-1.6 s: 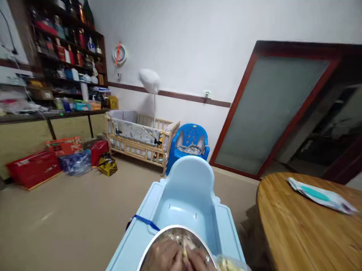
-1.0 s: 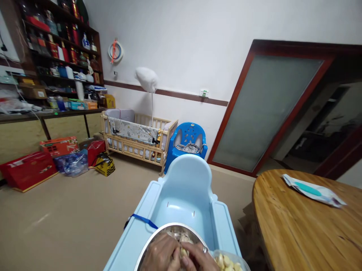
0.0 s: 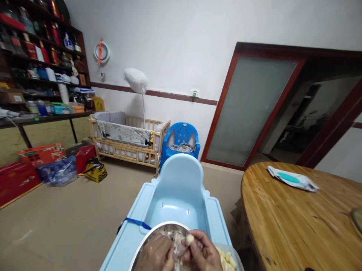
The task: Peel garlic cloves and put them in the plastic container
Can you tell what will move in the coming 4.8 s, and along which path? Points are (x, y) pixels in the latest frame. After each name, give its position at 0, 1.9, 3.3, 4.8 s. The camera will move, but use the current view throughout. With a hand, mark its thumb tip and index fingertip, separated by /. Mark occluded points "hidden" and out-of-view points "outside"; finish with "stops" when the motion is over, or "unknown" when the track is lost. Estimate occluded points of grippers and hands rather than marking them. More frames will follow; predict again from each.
garlic clove: (189, 239) hidden (181, 245) (176, 242)
left hand: (171, 244)/(173, 254) (170, 247)/(172, 259) (175, 250)/(182, 250) (167, 244)/(173, 251)

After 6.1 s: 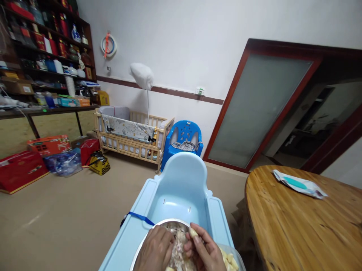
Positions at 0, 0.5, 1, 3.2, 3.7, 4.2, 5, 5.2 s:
garlic clove: (193, 233) (187, 240) (181, 247) hidden (182, 251) (180, 253) (182, 248) (181, 250)
left hand: (169, 238)/(173, 246) (172, 239)/(180, 242) (172, 243)/(182, 248) unknown

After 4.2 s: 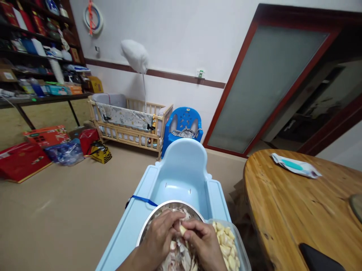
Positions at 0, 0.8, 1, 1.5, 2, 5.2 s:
garlic clove: (183, 230) (185, 225) (184, 228) (182, 229) (182, 228) (193, 220)
left hand: (170, 226)/(184, 218) (174, 224)/(186, 218) (173, 223)/(184, 218) (172, 224)/(185, 219) (170, 222)/(183, 216) (182, 225)/(190, 215)
right hand: (183, 230)/(180, 229) (186, 225)/(184, 219) (185, 229)/(182, 222) (183, 231)/(181, 227) (183, 229)/(180, 225) (196, 217)/(189, 212)

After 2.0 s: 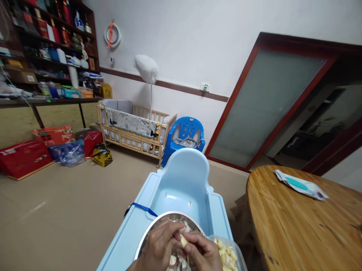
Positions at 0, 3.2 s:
garlic clove: (184, 241) (195, 233)
left hand: (171, 233)/(185, 228) (183, 238)/(192, 228)
right hand: (184, 243)/(181, 238) (198, 231)/(191, 225)

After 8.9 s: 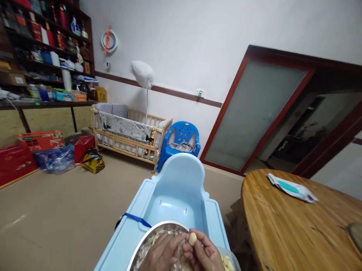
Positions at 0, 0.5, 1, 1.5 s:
left hand: (175, 251)/(186, 236) (175, 251)/(187, 240) (175, 251)/(182, 247) (170, 244)/(176, 240)

